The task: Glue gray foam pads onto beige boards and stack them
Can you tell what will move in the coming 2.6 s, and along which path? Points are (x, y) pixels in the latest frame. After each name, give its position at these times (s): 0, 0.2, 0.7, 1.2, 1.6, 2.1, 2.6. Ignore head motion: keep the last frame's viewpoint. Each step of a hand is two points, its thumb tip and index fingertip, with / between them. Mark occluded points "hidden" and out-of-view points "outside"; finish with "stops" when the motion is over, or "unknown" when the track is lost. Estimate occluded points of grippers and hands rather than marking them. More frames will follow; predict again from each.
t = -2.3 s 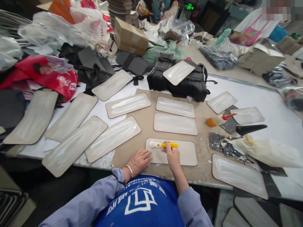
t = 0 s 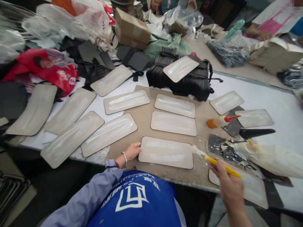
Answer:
yellow-handled glue brush: (167, 155) (168, 154) (162, 148) (155, 156) (149, 164) (159, 158) (169, 150)

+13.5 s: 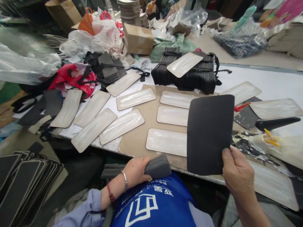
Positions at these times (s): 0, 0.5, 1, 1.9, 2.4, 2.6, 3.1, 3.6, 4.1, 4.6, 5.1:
stack of gray foam pads: (137, 169) (156, 171) (160, 171) stops
gray foam pad: (210, 135) (191, 139) (172, 140) (173, 143) (172, 143) (171, 143) (174, 143) (172, 143) (176, 144) (172, 143) (176, 143)
left hand: (150, 180)/(151, 166) (175, 173)/(172, 160) (152, 131)/(153, 130) (151, 139)/(149, 142) (151, 137)/(149, 141) (151, 137)/(149, 141) (151, 137)/(149, 141) (150, 137)/(147, 140) (163, 143)/(163, 132) (162, 144)/(162, 133) (153, 137)/(152, 127)
right hand: (223, 150)/(219, 146) (207, 150)/(202, 142) (182, 155)/(177, 145) (199, 145)/(199, 150) (196, 146)/(197, 152) (196, 146)/(197, 151) (197, 146)/(197, 151) (196, 146)/(197, 150) (196, 147)/(198, 150) (180, 143)/(182, 133) (189, 136)/(192, 128)

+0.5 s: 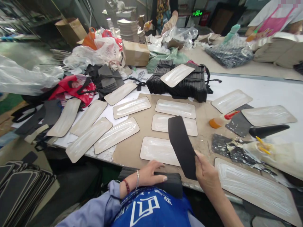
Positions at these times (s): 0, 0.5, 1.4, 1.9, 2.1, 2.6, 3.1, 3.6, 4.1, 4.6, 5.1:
gray foam pad: (183, 147) (165, 148) (168, 151) (167, 151) (166, 151) (169, 151) (167, 150) (171, 152) (167, 151) (170, 150) (162, 152)
left hand: (167, 183)/(166, 169) (144, 139)/(146, 138) (146, 146)/(144, 150) (146, 145)/(144, 149) (146, 145)/(144, 149) (146, 145)/(144, 149) (145, 145)/(142, 148) (158, 151)/(158, 140) (157, 152)/(158, 140) (148, 145)/(147, 135) (95, 149)/(97, 148)
right hand: (198, 159)/(193, 150) (174, 163)/(169, 154) (193, 153)/(194, 159) (191, 154)/(193, 160) (191, 154)/(192, 159) (192, 154)/(193, 159) (191, 154)/(193, 158) (191, 155)/(194, 158) (175, 151)/(177, 140) (183, 144)/(186, 135) (139, 125)/(140, 125)

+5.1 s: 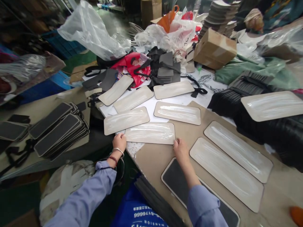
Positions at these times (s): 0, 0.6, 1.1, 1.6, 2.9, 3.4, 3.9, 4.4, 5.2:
stack of gray foam pads: (155, 202) (155, 202) (155, 202) (163, 210) (160, 215) (159, 205) (156, 214) (153, 209) (150, 195)
beige board: (150, 133) (187, 167) (201, 204) stops
left hand: (124, 136)/(125, 135) (153, 156)/(153, 156) (166, 173)/(166, 174) (160, 217)/(166, 201) outside/(169, 220) (172, 205)/(167, 201) (168, 208)/(167, 210) (163, 205)/(161, 206) (167, 182)/(165, 182)
right hand: (176, 141)/(175, 139) (225, 201)/(220, 199) outside outside outside (184, 225)/outside outside/(174, 226) (174, 226)/(170, 226) outside/(161, 207)

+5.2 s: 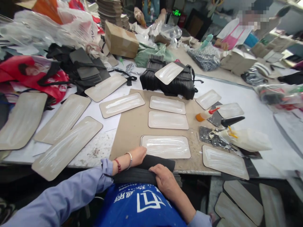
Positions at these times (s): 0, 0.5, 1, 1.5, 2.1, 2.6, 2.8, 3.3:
stack of gray foam pads: (141, 175) (145, 179) (148, 175) stops
gray foam pad: (154, 162) (164, 169) (169, 159) (167, 147) stops
left hand: (144, 155)/(144, 157) (150, 163)/(154, 165) (154, 158)/(152, 157) (148, 142)/(143, 146) (145, 143)/(144, 146) stops
right hand: (159, 176)/(149, 171) (170, 175)/(168, 171) (195, 158)/(191, 157) (190, 147)/(190, 152) (187, 147)/(190, 151) stops

